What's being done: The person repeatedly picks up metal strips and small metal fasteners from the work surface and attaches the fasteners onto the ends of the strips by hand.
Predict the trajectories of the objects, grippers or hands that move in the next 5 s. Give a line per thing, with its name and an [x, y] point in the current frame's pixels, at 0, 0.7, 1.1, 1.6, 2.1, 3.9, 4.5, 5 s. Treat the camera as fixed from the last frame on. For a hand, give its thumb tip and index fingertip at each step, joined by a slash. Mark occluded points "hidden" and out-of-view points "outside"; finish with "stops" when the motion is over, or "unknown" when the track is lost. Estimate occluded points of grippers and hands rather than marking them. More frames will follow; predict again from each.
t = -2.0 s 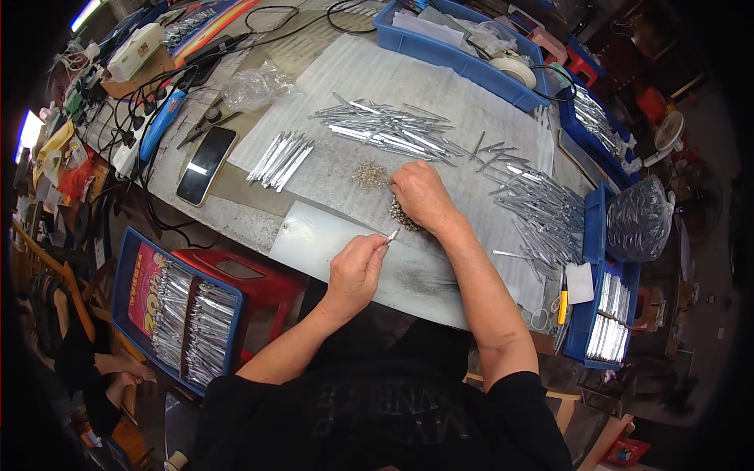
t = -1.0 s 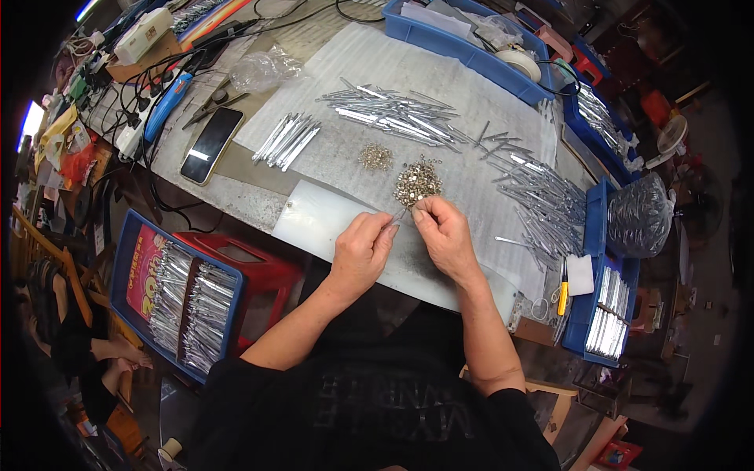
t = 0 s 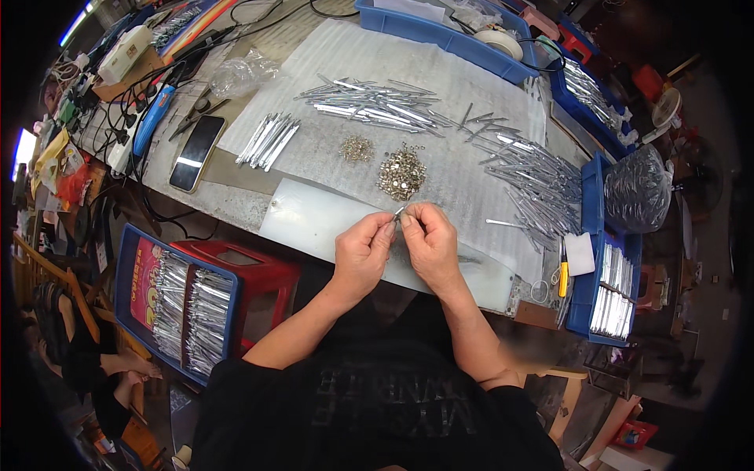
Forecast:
right hand: [406, 216]/[406, 216] [407, 217]/[408, 218] [409, 214]/[404, 217] [424, 208]/[421, 209] [427, 190]/[428, 187] [440, 188]/[441, 185] stops

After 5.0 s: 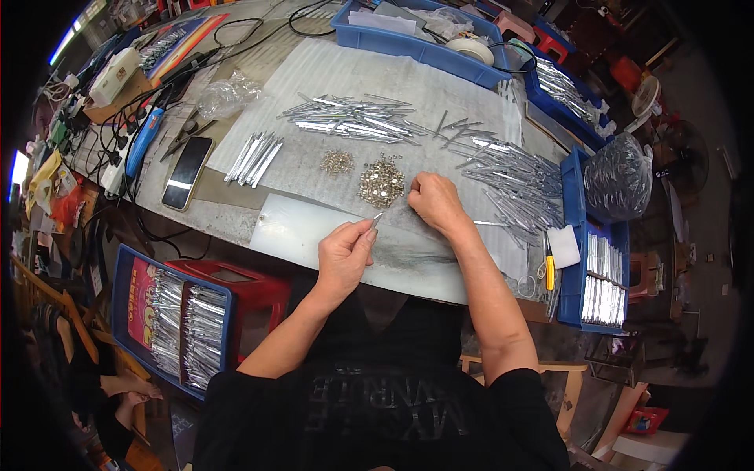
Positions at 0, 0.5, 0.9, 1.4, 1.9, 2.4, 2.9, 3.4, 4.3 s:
silver metal strip: [376, 219] [385, 217] [399, 227] stops
left hand: [373, 233]/[376, 224] [377, 232]/[380, 217] [391, 238]/[396, 222] [391, 240]/[397, 224] stops
right hand: [419, 192]/[417, 190] [411, 214]/[411, 211] [409, 227]/[408, 224] [409, 228]/[405, 226] [413, 223]/[401, 227] [412, 222]/[402, 229] [417, 216]/[408, 224] [418, 214]/[413, 214] [406, 229]/[410, 227]

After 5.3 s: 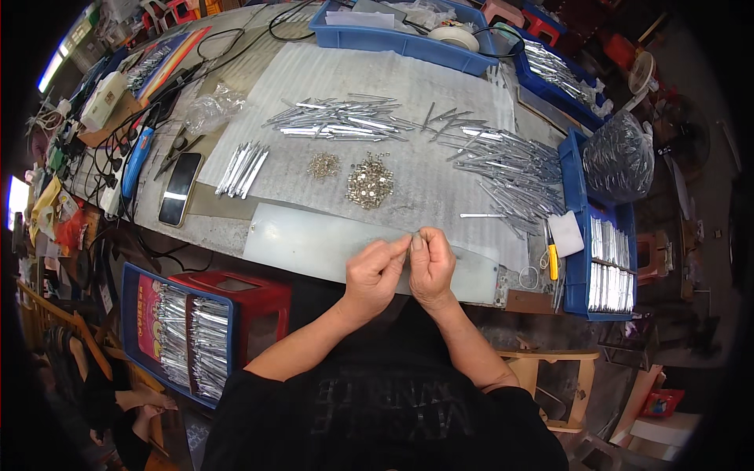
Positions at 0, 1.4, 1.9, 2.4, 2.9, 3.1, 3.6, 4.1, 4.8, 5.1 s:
silver metal strip: [409, 241] [396, 257] [452, 257] [409, 260] [404, 209] [284, 157] [248, 151] hidden hidden hidden
silver metal strip: hidden hidden hidden hidden hidden hidden hidden hidden [353, 120] [351, 162]
left hand: [401, 252]/[406, 237] [373, 269]/[389, 254] [430, 272]/[441, 259] [389, 280]/[400, 267] [387, 222]/[402, 209] [279, 169]/[284, 158] [246, 156]/[247, 148] [328, 135]/[327, 128] [337, 130]/[342, 126] [339, 168]/[335, 164]
right hand: [416, 233]/[416, 236] [468, 238]/[463, 239] [476, 231]/[469, 232] [476, 231]/[468, 232] [481, 234]/[473, 233] [482, 234]/[475, 233] [483, 232]/[474, 234] [481, 232]/[472, 234] [479, 232]/[470, 234] [474, 234]/[467, 236]

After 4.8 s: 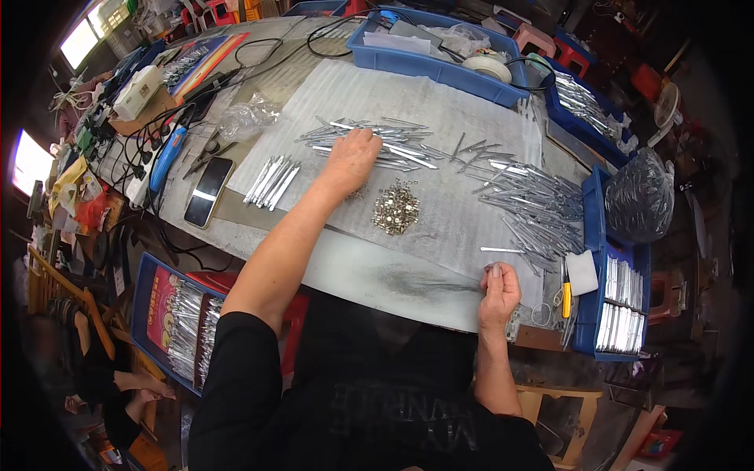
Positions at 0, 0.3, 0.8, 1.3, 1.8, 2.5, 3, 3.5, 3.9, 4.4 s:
silver metal strip: [384, 144] [380, 187] [412, 277] [367, 241] [362, 239] [362, 239] [362, 238] [363, 236] [375, 242] [381, 247]
left hand: [369, 153]/[373, 149] [367, 192]/[363, 188] [396, 288]/[395, 278] [362, 252]/[368, 246] [357, 251]/[360, 242] [358, 251]/[358, 243] [358, 251]/[359, 242] [360, 249]/[359, 239] [367, 252]/[367, 244] [376, 259]/[380, 251]
right hand: [497, 266]/[488, 267] [492, 268]/[485, 269] [434, 265]/[431, 256] [396, 207]/[392, 198] [383, 204]/[376, 197] [379, 206]/[381, 203] [379, 201]/[380, 203] [382, 225]/[384, 224] [387, 248]/[388, 248] [394, 253]/[394, 254]

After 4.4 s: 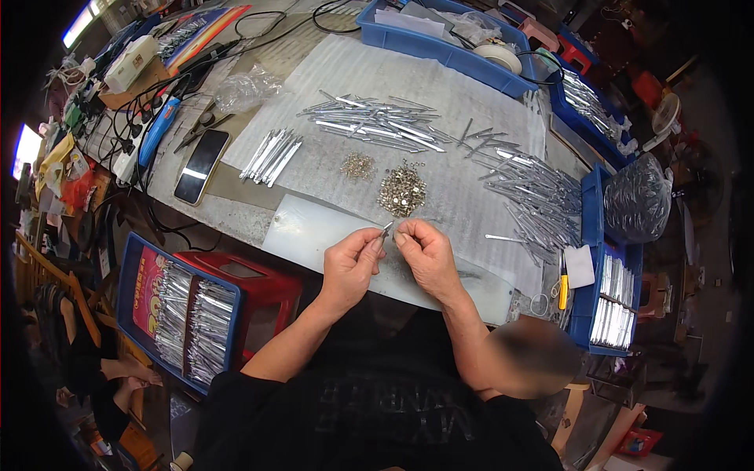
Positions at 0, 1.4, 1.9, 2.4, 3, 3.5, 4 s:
right hand: [399, 237]/[398, 237] [400, 234]/[403, 235] [404, 232]/[403, 232] [407, 228]/[408, 231] [434, 204]/[435, 201] stops

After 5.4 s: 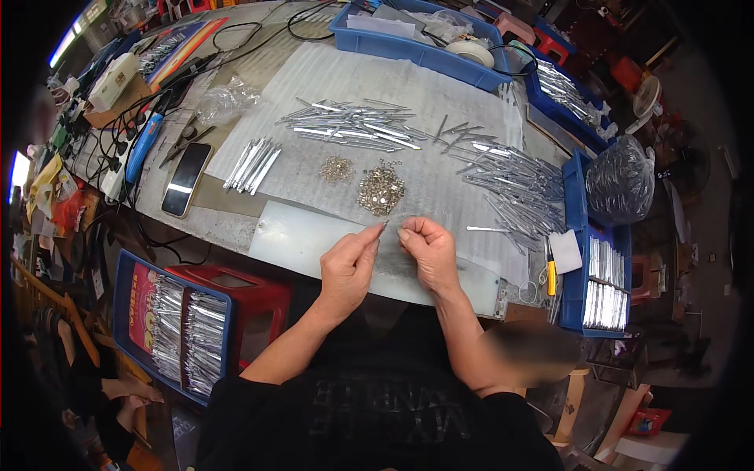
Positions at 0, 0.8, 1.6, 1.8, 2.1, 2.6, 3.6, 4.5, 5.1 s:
silver metal strip: [383, 227] [392, 236] [397, 235] [395, 234] [396, 234] [394, 234] [399, 235] [411, 245] [413, 247]
left hand: [375, 242]/[378, 225] [384, 248]/[389, 232] [389, 249]/[393, 232] [389, 251]/[395, 234] [389, 251]/[396, 234] [387, 250]/[393, 233] [393, 251]/[398, 233] [402, 257]/[409, 244] [402, 258]/[410, 242]
right hand: [401, 230]/[399, 227] [399, 233]/[392, 237] [408, 224]/[397, 236] [407, 224]/[398, 232] [407, 225]/[402, 228] [407, 226]/[404, 224] [402, 237]/[406, 239] [417, 245]/[418, 248] [423, 248]/[425, 248]

